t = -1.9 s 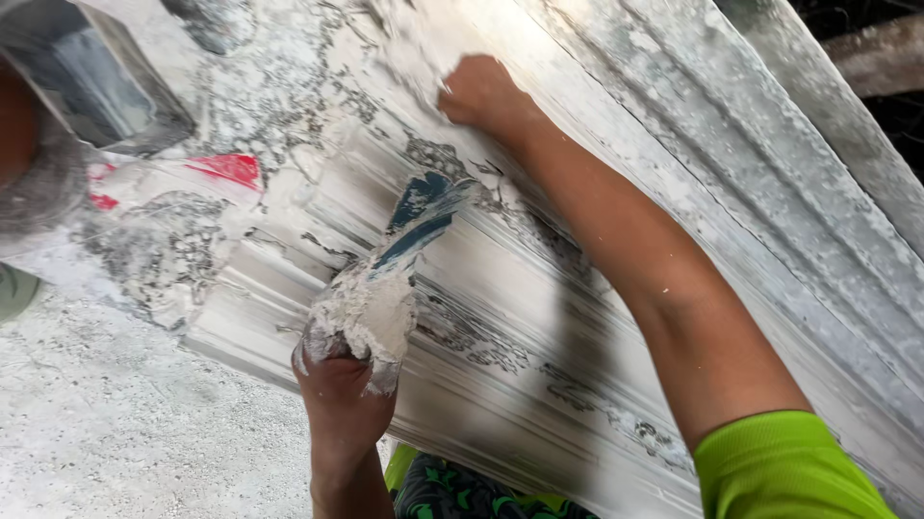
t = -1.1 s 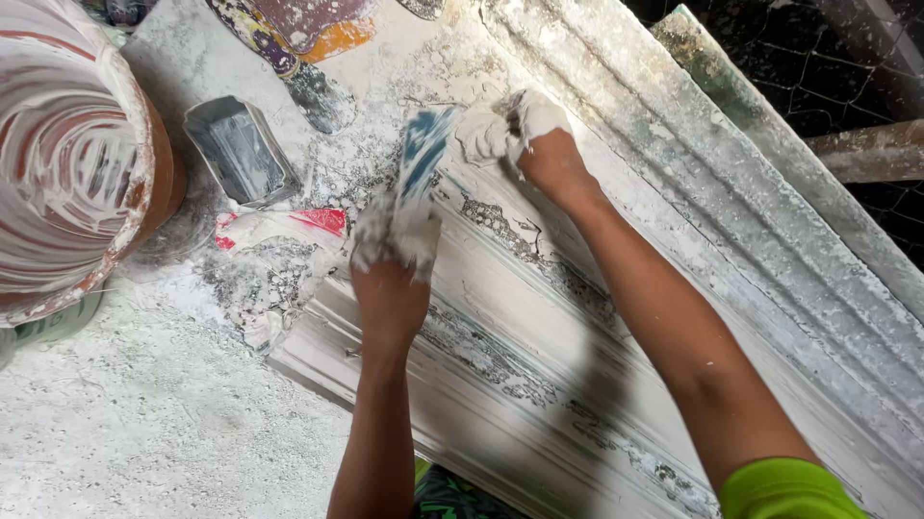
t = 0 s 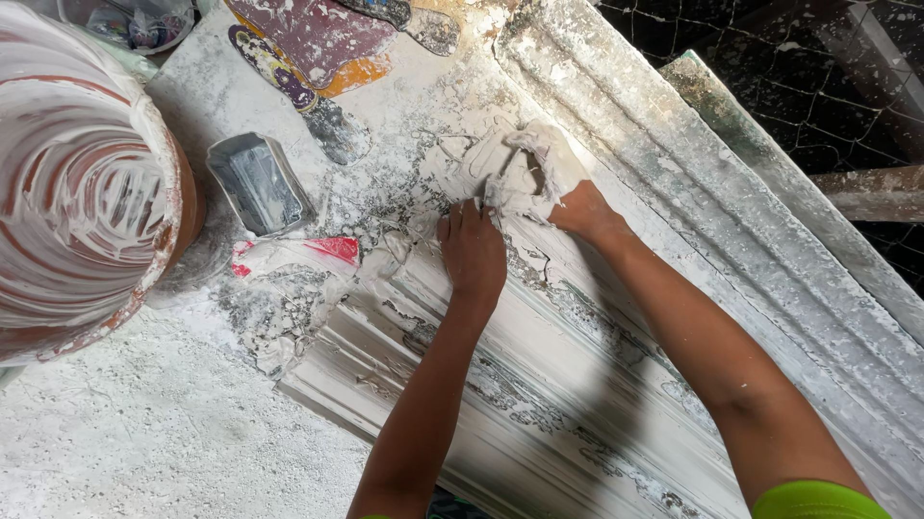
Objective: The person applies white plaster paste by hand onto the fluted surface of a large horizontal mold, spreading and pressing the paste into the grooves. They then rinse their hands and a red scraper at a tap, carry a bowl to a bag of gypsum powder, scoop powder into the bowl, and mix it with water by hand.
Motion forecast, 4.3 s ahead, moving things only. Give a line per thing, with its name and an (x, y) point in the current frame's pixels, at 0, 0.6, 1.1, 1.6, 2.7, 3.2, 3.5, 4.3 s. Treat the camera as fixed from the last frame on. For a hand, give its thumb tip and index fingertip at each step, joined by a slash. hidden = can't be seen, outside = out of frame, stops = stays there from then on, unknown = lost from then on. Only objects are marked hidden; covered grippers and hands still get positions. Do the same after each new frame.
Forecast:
blue plastic scraper: (498, 180) (485, 168) (520, 200) (603, 272) (846, 482) outside outside outside
left hand: (486, 216)/(482, 209) (468, 209)/(460, 195) (507, 246)/(502, 228) (586, 308)/(580, 300) (835, 510)/(841, 498) outside outside outside
right hand: (505, 187)/(513, 132) (488, 176)/(494, 124) (522, 218)/(527, 161) (602, 299)/(610, 242) (843, 488)/(851, 447) outside outside outside

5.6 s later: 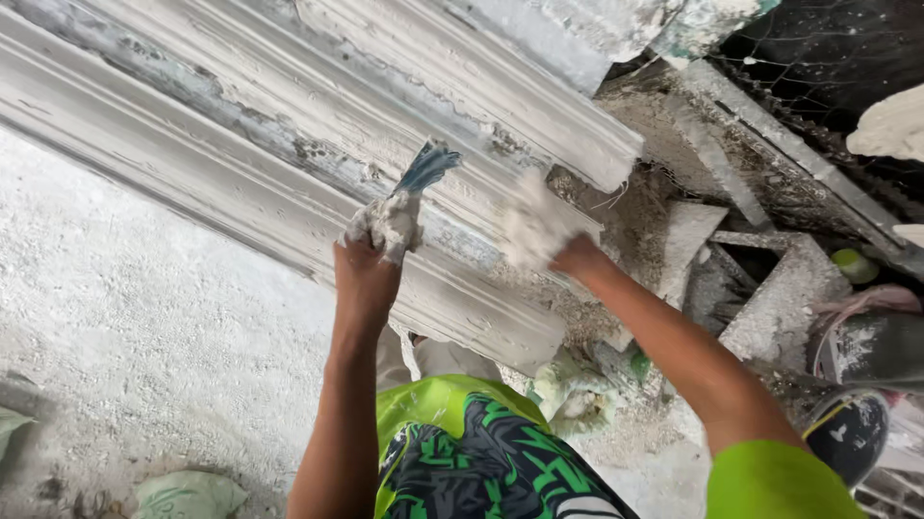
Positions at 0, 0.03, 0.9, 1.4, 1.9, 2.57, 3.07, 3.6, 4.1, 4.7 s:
blue plastic scraper: (420, 173) (415, 174) (153, 92) outside outside outside outside outside outside outside
left hand: (411, 218)/(412, 208) (404, 220)/(405, 213) (150, 152)/(168, 148) outside outside outside outside outside outside outside
right hand: (525, 232)/(529, 215) (510, 219)/(515, 205) (394, 135)/(406, 130) outside outside outside outside outside outside outside

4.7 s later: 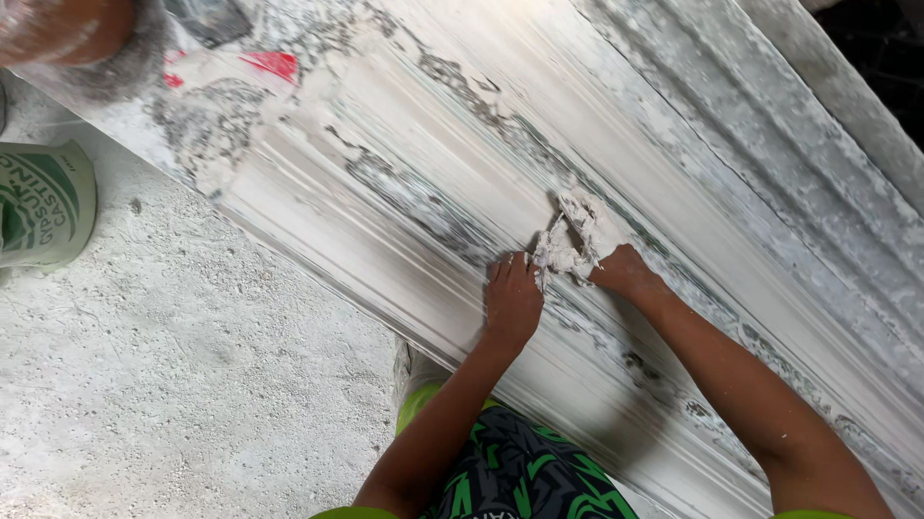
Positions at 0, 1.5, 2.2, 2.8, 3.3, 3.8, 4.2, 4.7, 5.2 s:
blue plastic scraper: (550, 235) (889, 515) outside outside outside outside outside outside outside
left hand: (532, 276)/(536, 263) outside outside outside outside outside outside outside outside
right hand: (551, 256)/(559, 195) outside/(905, 492) outside outside outside outside outside outside outside

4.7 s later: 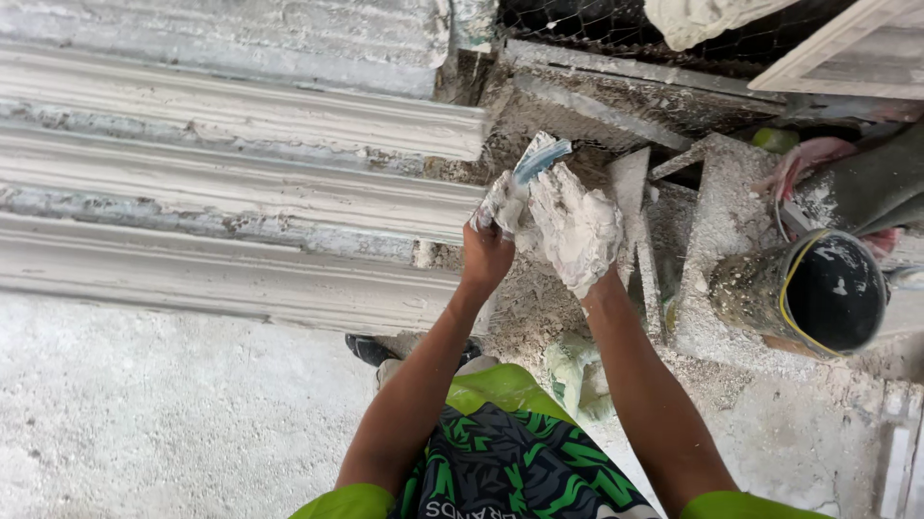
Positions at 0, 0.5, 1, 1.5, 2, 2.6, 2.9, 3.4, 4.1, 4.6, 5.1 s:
blue plastic scraper: (539, 163) (586, 163) (579, 217) (578, 261) (571, 224) (582, 240) (566, 229) (586, 234) (394, 267) (135, 376) outside
left hand: (515, 217)/(515, 194) (551, 222)/(551, 198) (574, 249)/(579, 215) (577, 284)/(589, 274) (556, 230)/(548, 231) (557, 259)/(557, 246) (539, 252)/(531, 247) (552, 257)/(554, 258) (370, 307)/(366, 290) (116, 405)/(120, 389) outside
right hand: (592, 188)/(553, 170) (639, 191)/(596, 174) (677, 186)/(628, 135) (632, 192)/(607, 168) (610, 222)/(595, 203) (611, 239)/(614, 233) (606, 247)/(617, 240) (595, 210)/(610, 205) (506, 181)/(495, 185) (120, 348)/(137, 347) outside

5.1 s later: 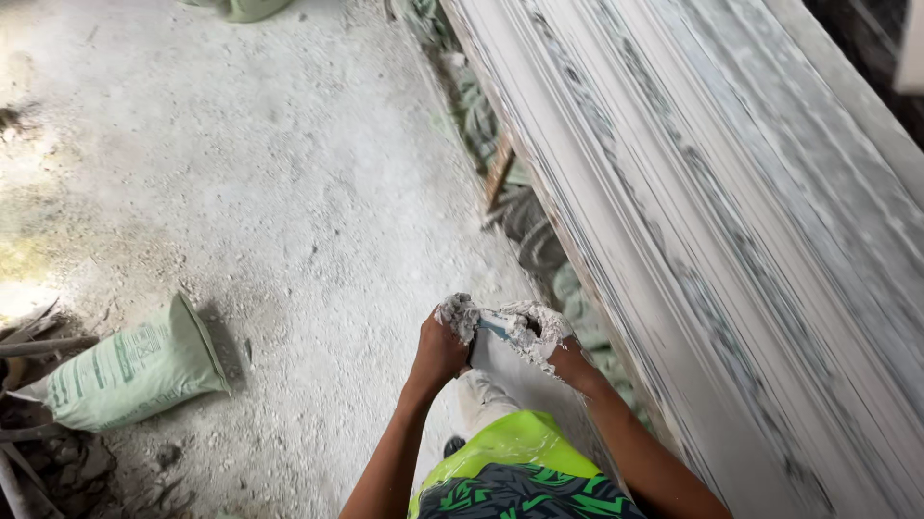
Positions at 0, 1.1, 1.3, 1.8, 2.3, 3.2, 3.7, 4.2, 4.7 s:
blue plastic scraper: (495, 327) outside outside outside outside outside outside outside outside
left hand: (470, 319)/(467, 301) outside outside outside outside outside outside outside outside
right hand: (519, 328)/(510, 317) (401, 14)/(403, 11) outside outside outside outside outside outside outside

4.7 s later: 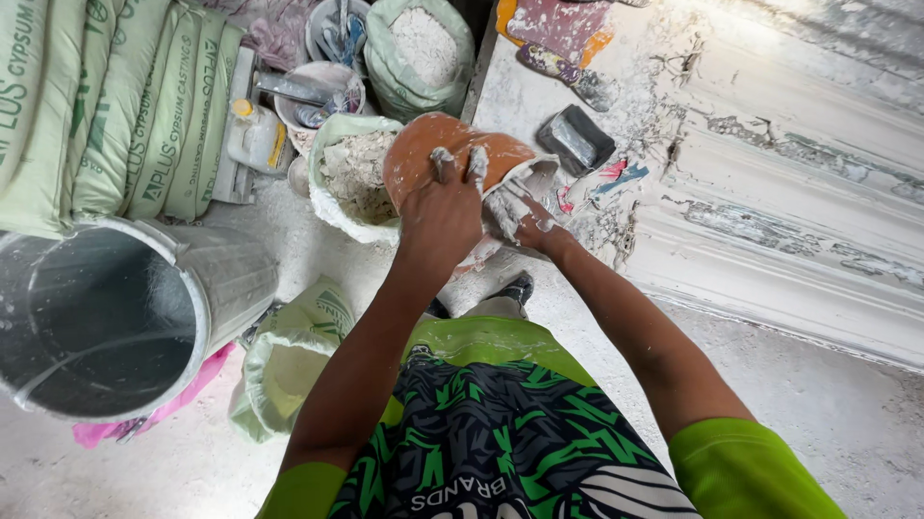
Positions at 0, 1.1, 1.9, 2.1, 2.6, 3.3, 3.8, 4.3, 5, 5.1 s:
plaster-streaked orange bucket: (465, 180) (302, 156) (316, 163) (371, 158) (464, 169) (523, 113) (521, 62) (479, 102) (465, 160) (468, 162)
left hand: (462, 201)/(465, 165) (266, 223)/(260, 202) (291, 244)/(256, 214) (325, 246)/(314, 216) (396, 237)/(393, 213) (455, 182)/(444, 152) (447, 124)/(440, 95) (432, 185)/(428, 176) (483, 249)/(471, 238) (481, 249)/(474, 237)
right hand: (483, 232)/(479, 194) (432, 125)/(425, 107) (625, 199)/(634, 178) (624, 192)/(619, 159) (606, 200)/(608, 171) (595, 188)/(579, 168) (607, 218)/(604, 190) (600, 218)/(603, 179) (598, 189)/(581, 146) (604, 184)/(595, 148)

